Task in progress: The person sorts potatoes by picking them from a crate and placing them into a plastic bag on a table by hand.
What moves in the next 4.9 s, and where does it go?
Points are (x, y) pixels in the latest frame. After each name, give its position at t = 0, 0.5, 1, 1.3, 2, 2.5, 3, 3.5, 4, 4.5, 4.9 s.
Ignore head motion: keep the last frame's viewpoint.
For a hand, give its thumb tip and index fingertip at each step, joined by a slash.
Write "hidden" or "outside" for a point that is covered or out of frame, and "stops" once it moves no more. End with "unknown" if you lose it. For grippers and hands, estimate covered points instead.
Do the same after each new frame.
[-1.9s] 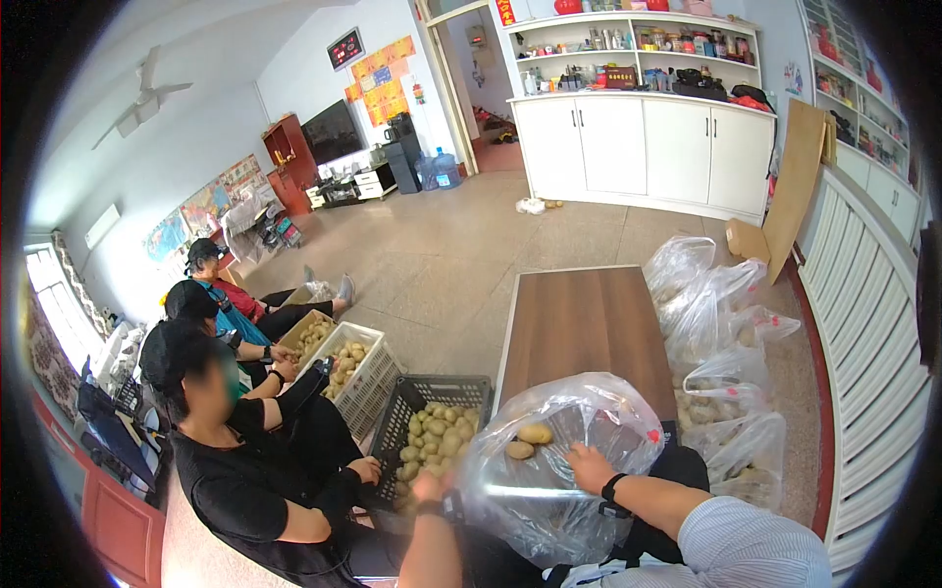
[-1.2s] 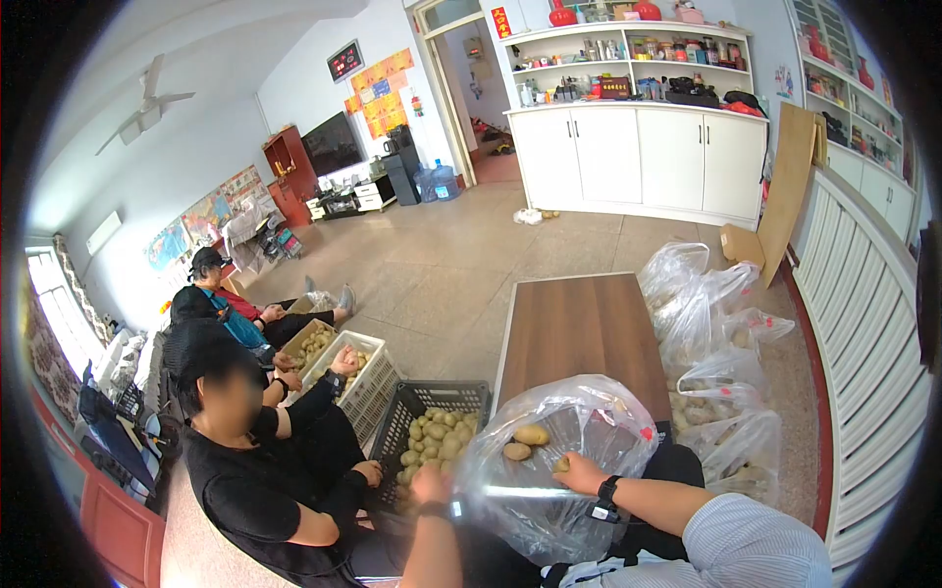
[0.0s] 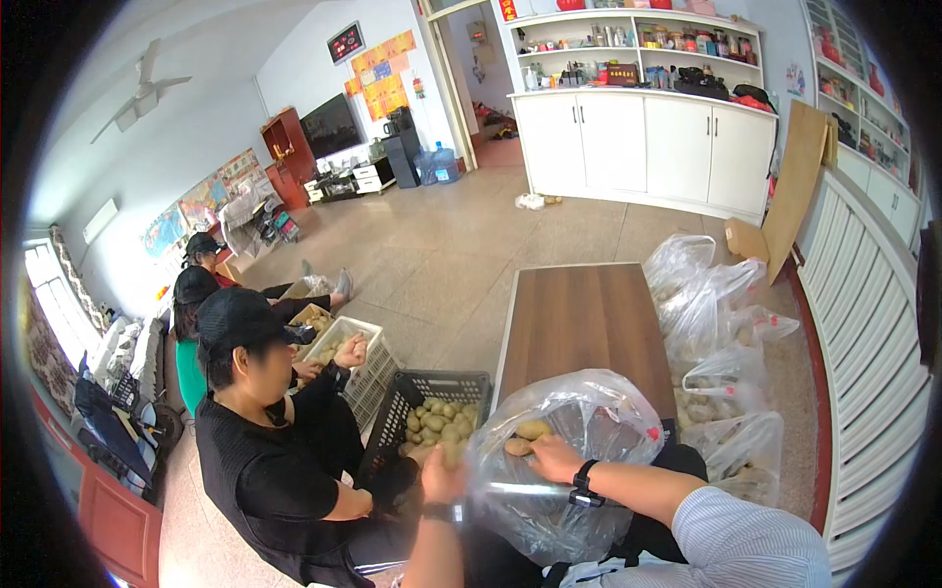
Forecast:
yellow potato: (450, 454) (434, 464) (431, 468) (433, 465) hidden hidden hidden hidden hidden hidden hidden
small yellow potato: (518, 447) (518, 447) (517, 445) hidden hidden hidden (556, 460) (492, 455) (472, 459) (439, 458) (436, 461)
large oval potato: (533, 429) (533, 429) (540, 431) (544, 432) (556, 434) (557, 443) (557, 443) (557, 443) (557, 443) (550, 441) (546, 445)
left hand: (446, 449)/(447, 447) (422, 457)/(432, 456) (424, 461)/(432, 460) (427, 461)/(434, 460) (450, 477)/(430, 475) (433, 459)/(434, 460) (445, 454)/(446, 453) (468, 448)/(482, 454) (463, 449)/(473, 451) (425, 453)/(435, 452) (426, 456)/(433, 455)
right hand: (533, 463)/(534, 453) (536, 452)/(523, 432) (525, 454)/(508, 437) (524, 457)/(513, 444) (559, 461)/(551, 453) (572, 469)/(562, 460) (554, 471)/(555, 451) (487, 463)/(490, 442) (499, 459)/(503, 453) (563, 448)/(555, 431) (556, 454)/(549, 436)

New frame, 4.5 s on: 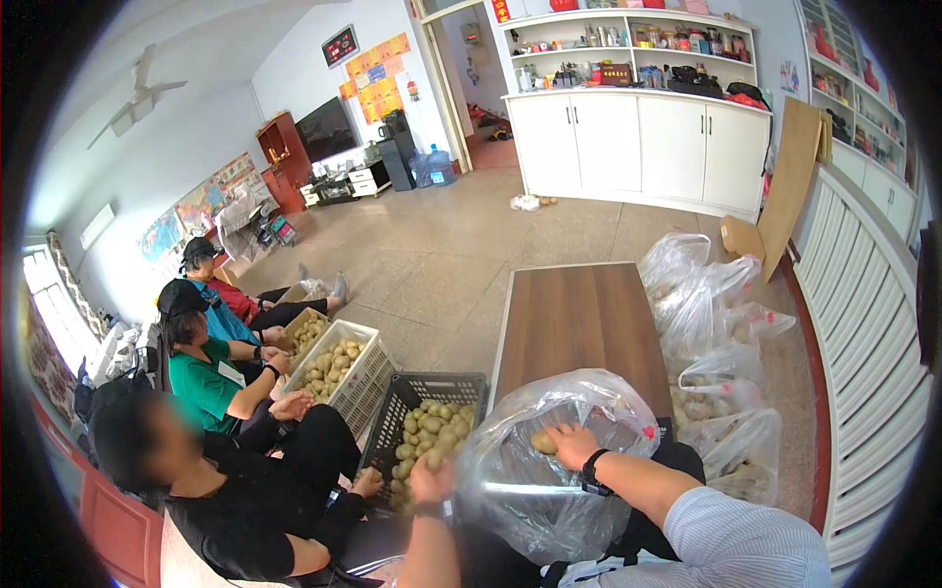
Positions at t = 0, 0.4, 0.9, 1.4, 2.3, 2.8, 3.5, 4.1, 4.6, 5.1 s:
large oval potato: (546, 441) (541, 445) (553, 457) (566, 472) (511, 473) (490, 471) (427, 457) (428, 470) hidden hidden
left hand: (422, 454)/(432, 453) (422, 457)/(430, 456) (419, 461)/(428, 460) (445, 474)/(427, 477) (459, 448)/(475, 453) (473, 454)/(492, 459) (406, 456)/(425, 453) (412, 462)/(428, 461) (482, 452)/(466, 447) (483, 455)/(466, 448)
right hand: (559, 447)/(551, 431) (553, 453)/(545, 436) (562, 470)/(558, 450) (569, 490)/(575, 463) (512, 471)/(512, 479) (500, 448)/(498, 474) (530, 461)/(535, 471) (540, 459)/(543, 449) (531, 452)/(533, 423) (519, 439)/(517, 413)

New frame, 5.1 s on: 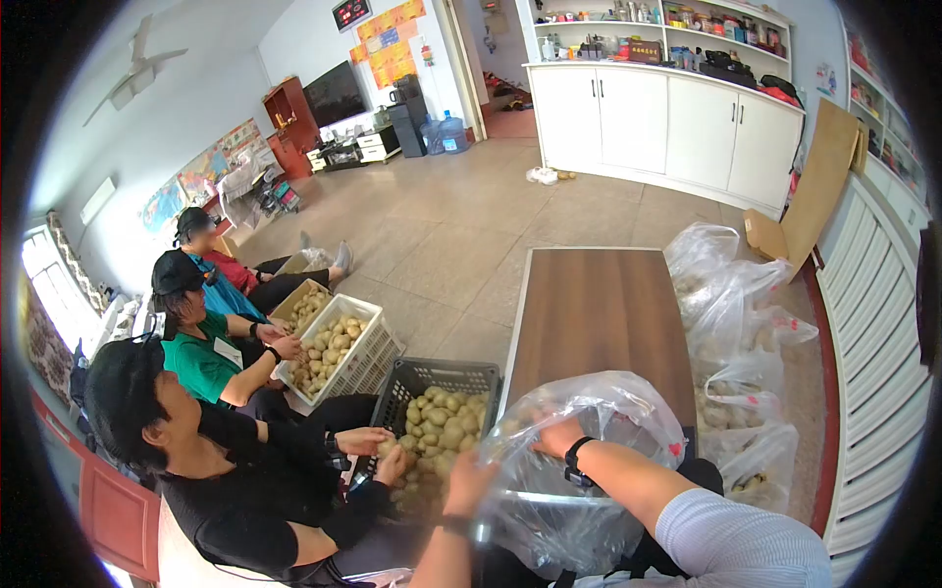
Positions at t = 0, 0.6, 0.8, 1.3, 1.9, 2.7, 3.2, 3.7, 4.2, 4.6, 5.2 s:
clear plastic bag: (580, 467) (580, 467) (579, 467) (579, 469) (579, 468) (579, 476) (573, 486) stops
oval yellow potato: hidden hidden hidden hidden hidden hidden (552, 471) (502, 482) (433, 472) (425, 479) hidden
yellow potato: hidden hidden hidden hidden hidden hidden hidden (596, 479) (598, 462) (592, 476) (531, 490)
left hand: (496, 464)/(477, 454) (494, 465)/(480, 455) (496, 463)/(480, 455) (494, 463)/(477, 454) (494, 462)/(481, 454) (477, 457)/(465, 453) (464, 465)/(473, 467) (492, 473)/(507, 472) (425, 469)/(435, 465) (424, 475)/(429, 473) (454, 464)/(463, 465)
right hand: (535, 445)/(535, 415) (539, 413)/(542, 403) (541, 430)/(540, 414) (530, 429)/(528, 423) (525, 432)/(525, 424) (578, 468)/(567, 461) (551, 481)/(551, 458) (525, 484)/(528, 469) (603, 471)/(592, 453) (594, 480)/(588, 460) (532, 488)/(529, 477)

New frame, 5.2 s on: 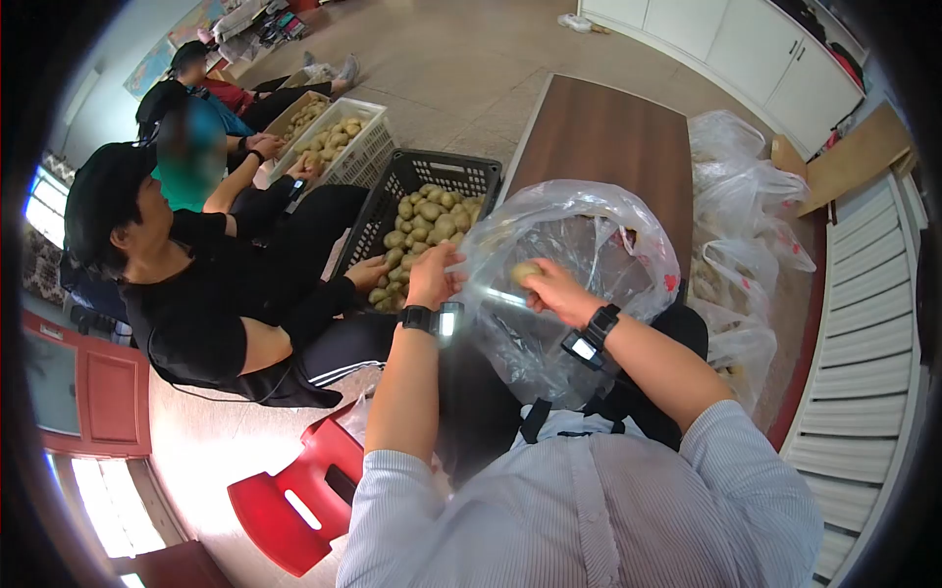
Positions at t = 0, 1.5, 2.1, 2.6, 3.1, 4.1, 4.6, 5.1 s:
yellow potato: hidden hidden hidden (560, 277) (566, 295) (478, 257) (423, 257) (410, 263)
round yellow potato: hidden hidden hidden (581, 258) (575, 265) (575, 265) (573, 266) (578, 288)
left hand: (445, 242)/(453, 248) (475, 235)/(486, 246) (488, 244)/(493, 254) (484, 252)/(486, 259) (474, 257)/(478, 262) (474, 246)/(480, 249) (416, 253)/(421, 249) (431, 257)/(420, 265)
right hand: (524, 278)/(520, 269) (497, 238)/(495, 234) (511, 267)/(511, 250) (564, 290)/(564, 271) (572, 301)/(573, 288) (521, 272)/(522, 259) (572, 287)/(567, 267) (581, 303)/(578, 280)

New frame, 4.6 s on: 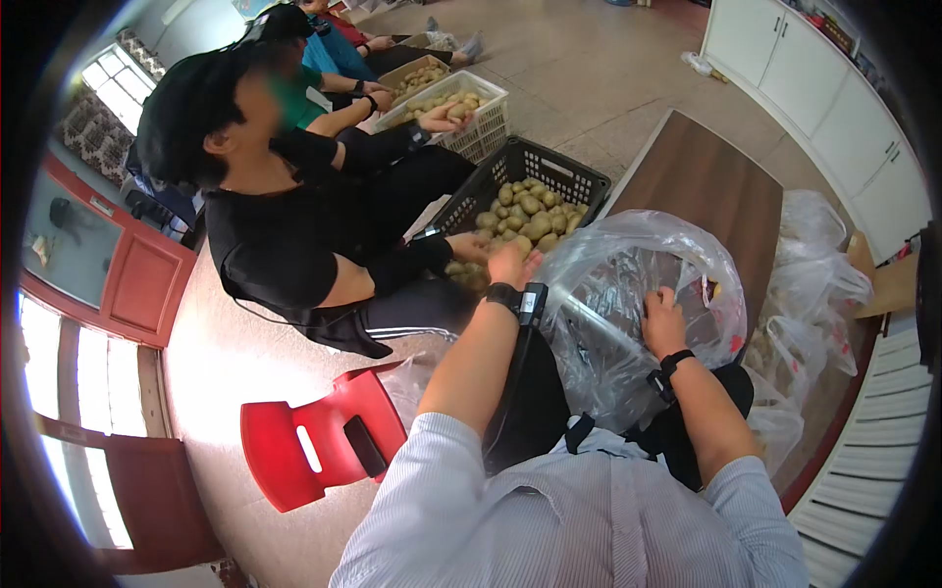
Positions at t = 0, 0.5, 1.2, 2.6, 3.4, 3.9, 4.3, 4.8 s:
round yellow potato: (656, 298) (653, 321) (602, 274) hidden hidden hidden hidden hidden
left hand: (517, 240)/(521, 237) (526, 248)/(511, 253) (571, 240)/(574, 255) (603, 259)/(605, 271) (598, 256)/(597, 268) stops
right hand: (649, 318)/(650, 297) (651, 336)/(655, 314) (599, 272)/(596, 276) (679, 258)/(678, 262) (673, 262)/(684, 271) (670, 266)/(676, 262) (666, 266)/(673, 262) (648, 294)/(646, 274)

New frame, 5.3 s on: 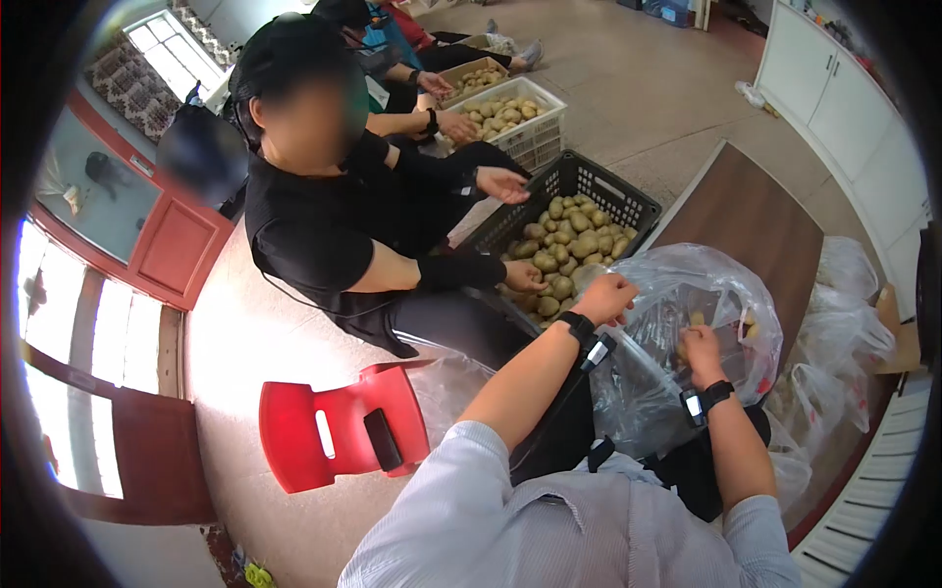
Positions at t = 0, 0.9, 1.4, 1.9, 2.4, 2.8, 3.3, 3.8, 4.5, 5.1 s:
yellow potato: (683, 350) (593, 270) (556, 261) hidden hidden hidden hidden hidden hidden hidden
small yellow potato: (698, 319) (698, 319) (698, 319) (698, 319) (698, 319) (698, 319) (698, 319) (694, 322) (680, 328) (645, 312)
left hand: (636, 288)/(631, 297) (586, 248)/(595, 254) (557, 250)/(560, 250) (629, 277)/(630, 287) (641, 294)/(638, 302) (644, 295)/(641, 302) (646, 296)/(640, 302) (643, 298)/(637, 304) (644, 298)/(639, 303) (649, 296)/(649, 307)
right hand: (681, 332)/(688, 326) (660, 353)/(661, 340) (698, 349)/(702, 341) (737, 346)/(741, 347) (743, 329)/(741, 333) (740, 326)/(737, 328) (728, 330)/(735, 321) (698, 337)/(699, 314) (678, 337)/(686, 332) (642, 324)/(654, 310)

